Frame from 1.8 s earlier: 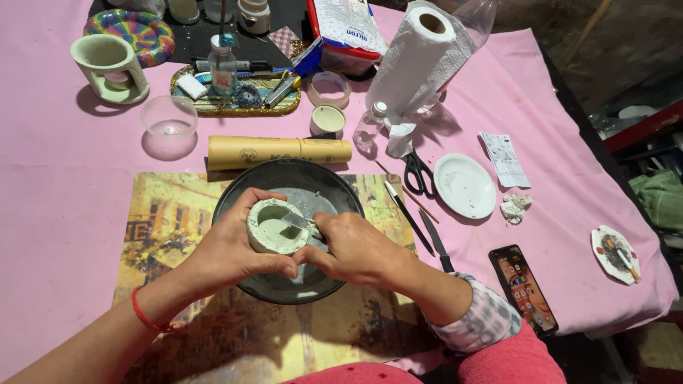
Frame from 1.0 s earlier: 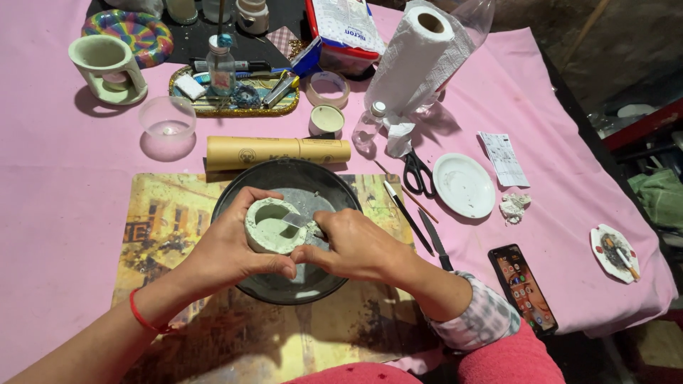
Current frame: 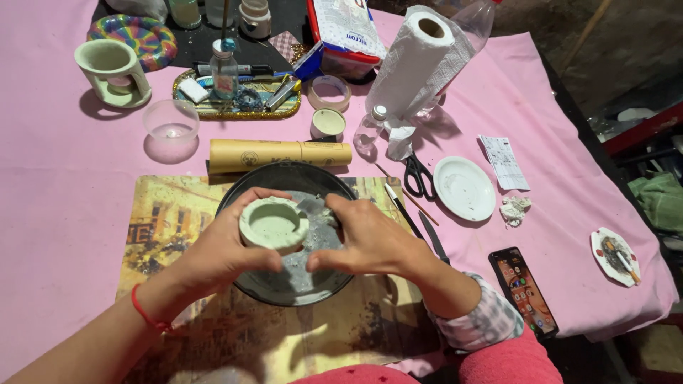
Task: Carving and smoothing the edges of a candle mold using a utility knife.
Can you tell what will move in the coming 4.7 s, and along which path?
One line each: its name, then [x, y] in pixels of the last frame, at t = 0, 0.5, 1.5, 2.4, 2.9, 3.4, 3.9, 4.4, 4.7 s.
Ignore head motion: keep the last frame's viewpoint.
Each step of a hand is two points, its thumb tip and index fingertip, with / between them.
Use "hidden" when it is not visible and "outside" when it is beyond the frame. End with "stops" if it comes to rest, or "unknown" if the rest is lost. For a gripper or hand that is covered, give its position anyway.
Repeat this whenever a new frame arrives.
small pale green round candle mold: [274, 225] [279, 220] [283, 230] [284, 238] stops
red-handled utility knife: [327, 217] [338, 212] [316, 217] [312, 221] [313, 225] stops
left hand: [283, 264]/[286, 202] [251, 210]/[301, 201] [299, 270]/[285, 198] [305, 288]/[282, 211] [305, 278]/[277, 206] [305, 276]/[277, 205] [302, 282]/[283, 212] [303, 283]/[283, 214] [301, 279]/[280, 209]
right hand: [307, 264]/[332, 223] [327, 226]/[339, 217] [303, 260]/[317, 226] [303, 269]/[322, 231] [302, 256]/[327, 230] [301, 260]/[325, 234] stops

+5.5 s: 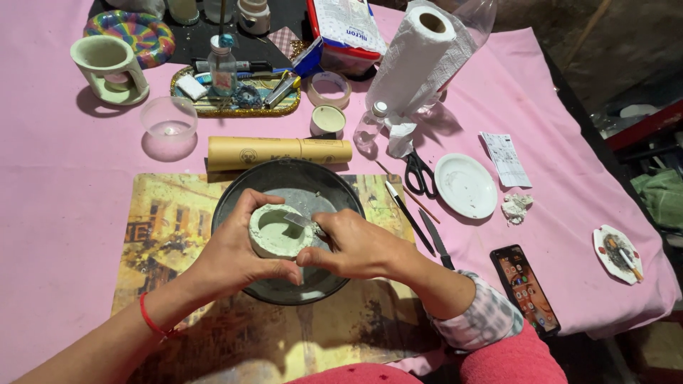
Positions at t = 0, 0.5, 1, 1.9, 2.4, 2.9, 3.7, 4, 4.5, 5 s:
right hand: [299, 258]/[325, 239] [297, 261]/[322, 230] [299, 254]/[329, 237] [298, 253]/[324, 224] [297, 260]/[324, 233] [298, 258]/[325, 229] [300, 263]/[325, 222] [297, 257]/[326, 231] [300, 263]/[323, 223] [299, 255]/[326, 224]

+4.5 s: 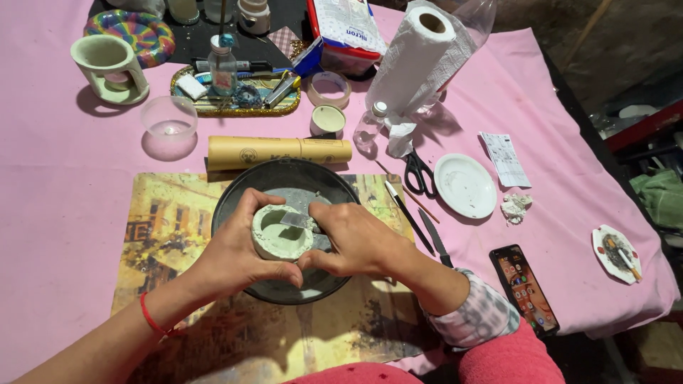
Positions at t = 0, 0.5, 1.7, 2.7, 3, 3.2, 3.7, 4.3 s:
left hand: [301, 277]/[280, 207] [300, 273]/[277, 201] [297, 273]/[275, 200] [300, 265]/[271, 193] stops
right hand: [300, 263]/[323, 224] [299, 256]/[326, 225] [296, 257]/[326, 229] [297, 247]/[328, 230] stops

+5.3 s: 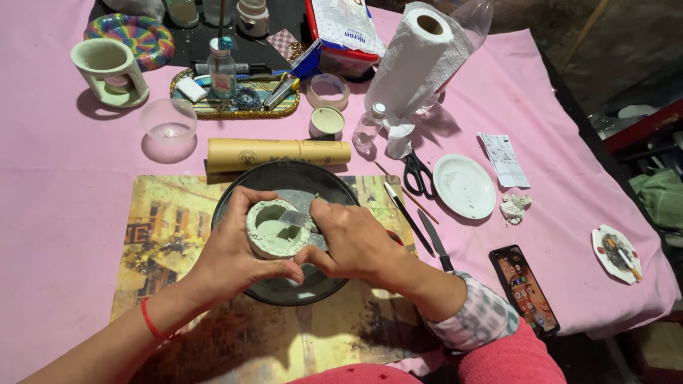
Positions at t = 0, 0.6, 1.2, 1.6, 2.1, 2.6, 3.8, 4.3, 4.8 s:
red-handled utility knife: [305, 221] [307, 216] [307, 223] [306, 219] [307, 225] [322, 201] [328, 196] [322, 215] [319, 222]
left hand: [303, 275]/[274, 201] [299, 284]/[279, 206] [302, 275]/[274, 200] [302, 279]/[279, 205] [302, 274]/[272, 201] [296, 263]/[271, 191] [260, 214]/[294, 198] [280, 244]/[284, 192] [290, 275]/[280, 209]
right hand: [294, 255]/[322, 221] [298, 267]/[325, 216] [297, 255]/[326, 222] [298, 260]/[322, 218] [299, 252]/[326, 229] [322, 210]/[343, 205] [329, 201]/[343, 215] [321, 225]/[317, 236] [299, 261]/[311, 243]

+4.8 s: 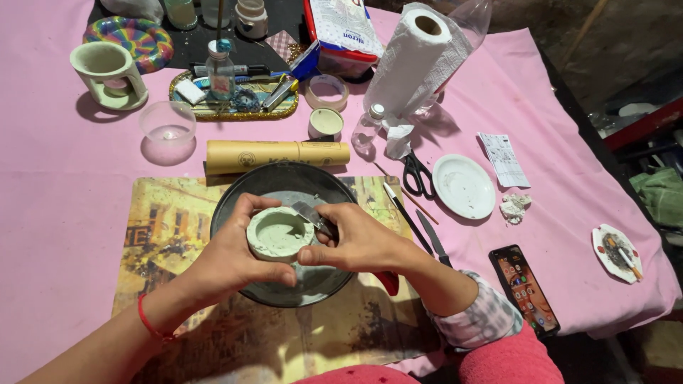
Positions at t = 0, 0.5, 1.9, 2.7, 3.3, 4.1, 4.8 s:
red-handled utility knife: [319, 222] [313, 226] stops
left hand: [290, 275]/[280, 210] [296, 275]/[277, 211] stops

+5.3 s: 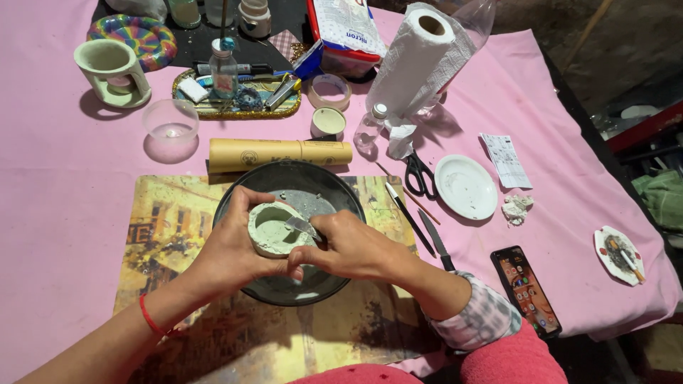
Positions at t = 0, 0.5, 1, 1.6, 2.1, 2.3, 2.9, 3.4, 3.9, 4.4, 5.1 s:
left hand: [303, 263]/[270, 202] [302, 264]/[270, 204] [303, 272]/[272, 207] [301, 281]/[275, 209] [300, 281]/[274, 208] [300, 277]/[276, 210] [299, 278]/[273, 208] [300, 272]/[272, 206] [300, 274]/[271, 203] [300, 272]/[273, 204] [300, 266]/[269, 203]
right hand: [291, 257]/[321, 249] [292, 260]/[324, 248] [294, 265]/[323, 241] [296, 273]/[326, 236] [296, 270]/[328, 241] [294, 270]/[325, 237] [294, 270]/[325, 236] [294, 265]/[324, 237] stops

